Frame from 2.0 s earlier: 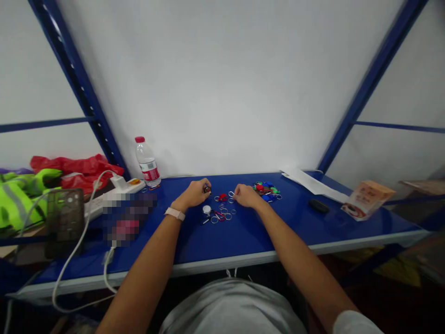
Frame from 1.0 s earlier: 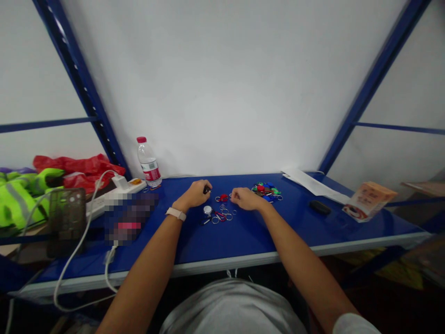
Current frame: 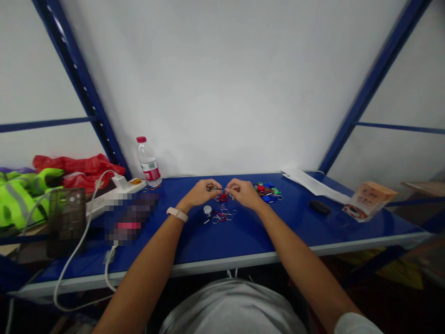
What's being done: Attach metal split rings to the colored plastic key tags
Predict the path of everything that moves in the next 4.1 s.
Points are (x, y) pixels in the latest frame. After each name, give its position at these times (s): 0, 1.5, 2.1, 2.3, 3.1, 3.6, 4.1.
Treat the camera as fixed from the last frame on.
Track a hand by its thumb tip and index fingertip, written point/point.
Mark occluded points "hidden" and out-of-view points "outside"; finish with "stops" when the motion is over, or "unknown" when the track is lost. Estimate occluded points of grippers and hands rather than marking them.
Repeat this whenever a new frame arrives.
black and chrome round key tag: (211, 187) (212, 188) (212, 188) (212, 188) (221, 195) (222, 198) (228, 196)

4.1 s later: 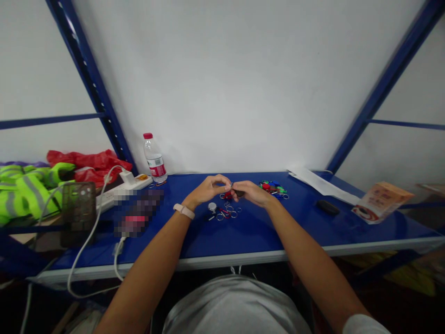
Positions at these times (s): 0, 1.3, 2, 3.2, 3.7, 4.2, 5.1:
black and chrome round key tag: (234, 193) (238, 186) stops

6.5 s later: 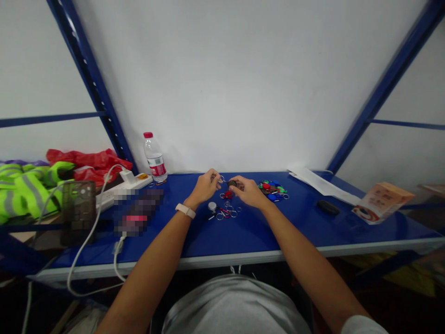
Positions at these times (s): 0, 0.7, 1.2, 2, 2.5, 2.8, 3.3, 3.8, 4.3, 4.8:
black and chrome round key tag: (234, 184) (234, 182) (225, 181) stops
left hand: (221, 176)/(221, 179) (228, 188)/(227, 180) (229, 186)/(227, 179) (223, 181)/(226, 176) stops
right hand: (231, 188)/(229, 184) (230, 185)/(231, 186) (231, 184)/(234, 196) (241, 210)/(241, 210) (244, 203)/(240, 207) (243, 203)/(241, 207) (242, 199)/(240, 201) (242, 198)/(242, 198) (242, 200)/(241, 203) (241, 200)/(242, 204)

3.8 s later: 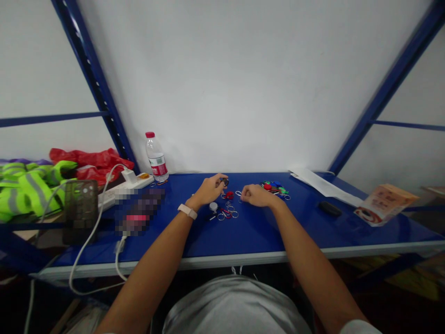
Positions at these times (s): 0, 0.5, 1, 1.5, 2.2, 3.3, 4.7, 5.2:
black and chrome round key tag: (224, 182) (224, 182) (224, 181) (224, 182) (224, 184) (225, 185) (213, 176) (209, 175)
left hand: (224, 183)/(229, 178) (224, 184)/(229, 179) (224, 184)/(228, 179) (224, 184)/(228, 178) (227, 185)/(231, 180) (234, 193)/(235, 187) (219, 173)/(220, 177) (212, 170)/(214, 173)
right hand: (242, 199)/(243, 199) (243, 201)/(241, 203) (242, 201)/(243, 205) (240, 198)/(241, 200) (238, 191)/(234, 189) (233, 184)/(233, 186) (232, 191)/(230, 192) (215, 221)/(214, 219)

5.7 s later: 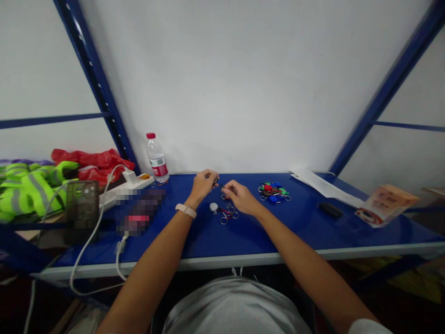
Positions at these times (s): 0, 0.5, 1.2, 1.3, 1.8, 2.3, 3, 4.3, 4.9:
black and chrome round key tag: (213, 178) (226, 186) (227, 190) (227, 191) (227, 191) (226, 192) (226, 190) (227, 186) (225, 178)
small silver metal clasp: (222, 187) (232, 181) (230, 182) (231, 182) hidden hidden hidden hidden (234, 182)
left hand: (217, 174)/(219, 176) (231, 182)/(229, 180) (231, 185)/(228, 188) (231, 185)/(229, 188) (231, 185)/(228, 188) (231, 185)/(229, 187) (229, 182)/(227, 186) (234, 193)/(233, 187) (231, 185)/(230, 177)
right hand: (224, 191)/(225, 192) (232, 182)/(232, 179) (230, 187)/(230, 188) (230, 187)/(231, 190) (231, 187)/(231, 190) (231, 187)/(231, 191) (231, 185)/(232, 192) (235, 181)/(237, 190) (236, 181)/(237, 187)

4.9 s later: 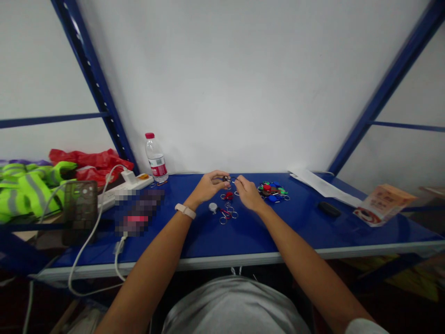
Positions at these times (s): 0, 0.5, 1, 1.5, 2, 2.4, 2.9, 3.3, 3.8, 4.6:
left hand: (231, 185)/(230, 177) (231, 187)/(230, 179) (232, 191)/(232, 185) (229, 181)/(228, 175) (227, 177)/(227, 173) (228, 181)/(224, 174) (229, 177)/(226, 181) (230, 184)/(229, 183) (230, 189)/(233, 185) (224, 173)/(225, 179)
right hand: (236, 181)/(237, 187) (237, 179)/(238, 186) (240, 176)/(232, 180) (240, 184)/(234, 181) (230, 187)/(229, 188) (230, 185)/(229, 182) (231, 184)/(229, 189) (234, 181)/(231, 184) (235, 181)/(230, 180) (237, 180)/(233, 179)

